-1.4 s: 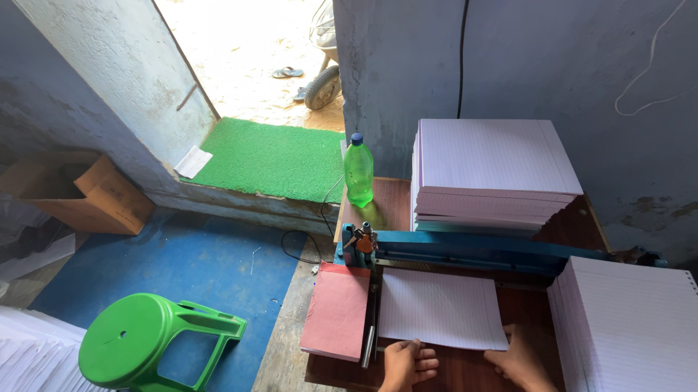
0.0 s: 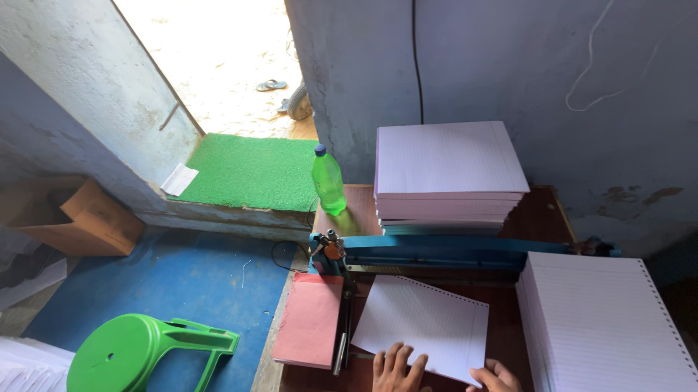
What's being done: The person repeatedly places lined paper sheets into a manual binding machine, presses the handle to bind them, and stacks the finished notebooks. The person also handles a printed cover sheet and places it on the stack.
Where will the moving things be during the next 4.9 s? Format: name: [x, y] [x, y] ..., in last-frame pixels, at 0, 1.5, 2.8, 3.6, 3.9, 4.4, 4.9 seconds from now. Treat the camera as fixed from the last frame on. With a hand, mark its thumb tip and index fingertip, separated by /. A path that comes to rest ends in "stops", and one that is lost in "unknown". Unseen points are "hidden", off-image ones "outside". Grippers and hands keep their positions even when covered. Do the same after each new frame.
bunch of lined paper sheets: [423, 324] [570, 331] [610, 341] [610, 335] [598, 304] stops
left hand: [439, 376]/[429, 344] [509, 297]/[505, 299] [548, 320]/[534, 297] [581, 328]/[535, 295] [532, 287]/[494, 270] [472, 275]/[453, 263] [455, 275]/[438, 264]
right hand: [464, 361]/[466, 354] [619, 326]/[616, 326] [647, 351]/[669, 353] [652, 324]/[672, 346] [618, 262]/[629, 235] [526, 196]/[518, 182] [525, 191]/[520, 186]

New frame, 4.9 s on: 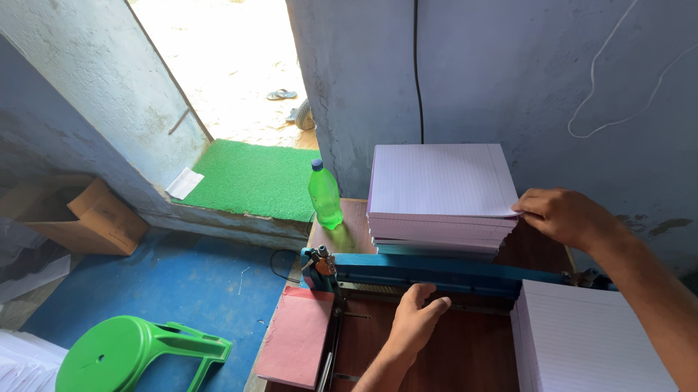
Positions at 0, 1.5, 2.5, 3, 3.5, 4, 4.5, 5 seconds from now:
left hand: [445, 300]/[431, 287] [442, 317]/[428, 306] [418, 279]/[410, 267] [439, 227]/[443, 216] [433, 224]/[443, 215] [434, 223]/[443, 213] [455, 229]/[442, 216] [470, 226]/[449, 210]
right hand: [521, 217]/[517, 212] [515, 221]/[519, 216] [520, 202]/[523, 188] [519, 223]/[518, 209] [520, 237]/[518, 224] [521, 224]/[516, 222] [521, 218]/[516, 218] [523, 208]/[520, 206]

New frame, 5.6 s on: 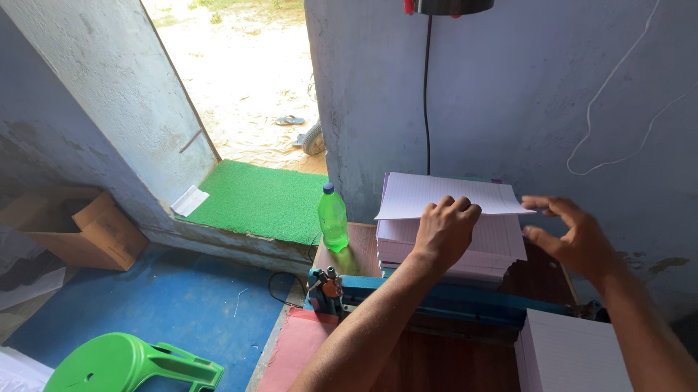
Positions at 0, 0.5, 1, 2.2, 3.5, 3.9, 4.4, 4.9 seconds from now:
bunch of lined paper sheets: [452, 194] [456, 198] [475, 219] [425, 367] [429, 357] [423, 382] [423, 366] [407, 363]
left hand: [464, 217]/[468, 219] [434, 221]/[437, 218] [394, 210]/[388, 199] [363, 358]/[371, 348] [351, 359]/[363, 346] outside/[371, 389] outside/[370, 361] outside
right hand: [527, 229]/[528, 204] [516, 209]/[511, 195] [550, 217]/[551, 208] [490, 384]/[483, 371] [519, 382]/[506, 378] outside outside outside/[471, 389]

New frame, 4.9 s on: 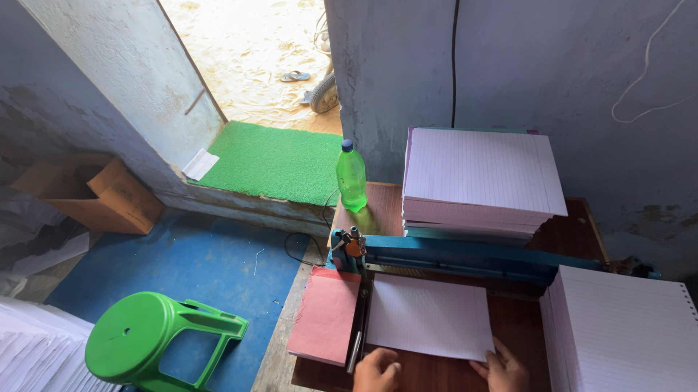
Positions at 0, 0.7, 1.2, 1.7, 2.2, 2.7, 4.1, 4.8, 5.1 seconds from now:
bunch of lined paper sheets: [429, 316] [428, 314] [428, 314] [429, 317] [430, 317] [429, 317] [445, 317] [533, 315] [615, 361]
left hand: [402, 357]/[398, 344] [415, 340]/[421, 348] [416, 337]/[422, 345] [416, 343]/[423, 351] [416, 343]/[424, 352] [417, 342]/[423, 350] [430, 343]/[445, 322] [490, 301]/[492, 292] [562, 317]/[552, 308]
right hand: [489, 348]/[491, 339] [482, 341]/[485, 332] [482, 342]/[484, 332] [488, 344]/[489, 334] [489, 344]/[490, 337] [489, 345]/[492, 338] [492, 336]/[485, 325] [580, 336]/[577, 328] [666, 360]/[665, 350]

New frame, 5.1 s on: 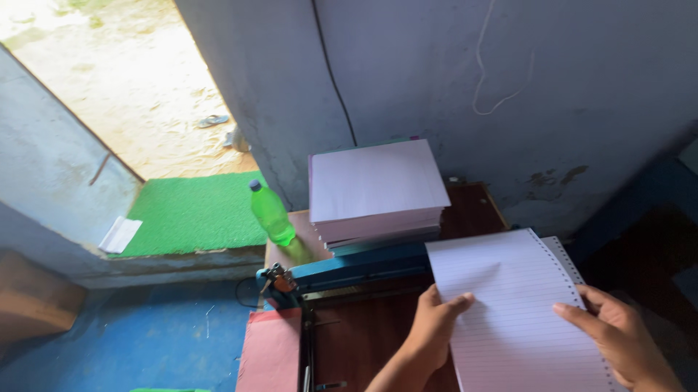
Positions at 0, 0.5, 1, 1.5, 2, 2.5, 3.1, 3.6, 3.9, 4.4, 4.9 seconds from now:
bunch of lined paper sheets: [515, 321] [546, 316] [549, 313] [546, 312] [546, 311] [550, 307] [504, 310] stops
lined sheets with printed cover: [375, 181] [375, 181] [375, 181] [375, 181] [375, 181] [375, 181] [373, 179] [373, 173] [371, 178] [383, 196] [378, 286]
left hand: [470, 295]/[465, 288] [489, 306]/[479, 296] [494, 323]/[482, 295] [494, 328]/[476, 289] [523, 322]/[467, 295] [520, 308]/[463, 296] [429, 292]/[396, 286] [381, 300]/[362, 289] [341, 262]/[316, 243] [321, 217]/[318, 209] [319, 287]/[320, 286]
right hand: [558, 305]/[559, 296] [582, 316]/[595, 313] [588, 319]/[597, 310] [589, 323]/[599, 311] [580, 304]/[605, 312] [574, 279]/[602, 284] [434, 220]/[427, 191] [436, 190]/[430, 185] [435, 190]/[431, 183] [467, 193]/[467, 182] [451, 274]/[446, 264]

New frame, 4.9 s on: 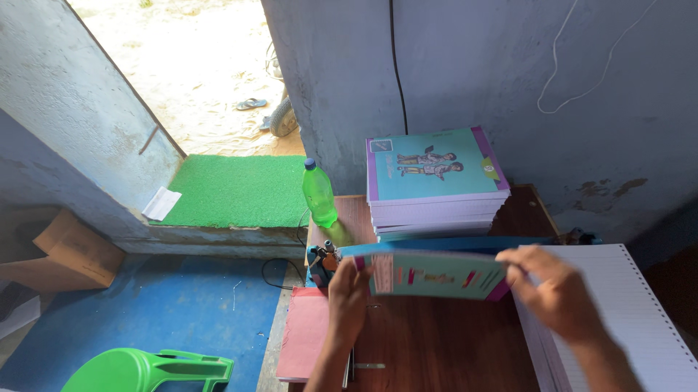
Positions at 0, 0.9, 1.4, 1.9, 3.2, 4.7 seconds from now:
lined sheets with printed cover: [432, 273] [429, 307] [429, 307] [428, 307] [431, 304] [418, 319]
left hand: [369, 269]/[370, 267] [365, 308]/[372, 296] [366, 310]/[372, 296] [364, 301]/[372, 296] [368, 315]/[371, 306] [398, 366]/[388, 346]
right hand: [509, 269]/[503, 259] [489, 313]/[490, 285] [488, 308]/[479, 295] [487, 300]/[478, 293] [508, 314]/[498, 310] [483, 335]/[480, 331]

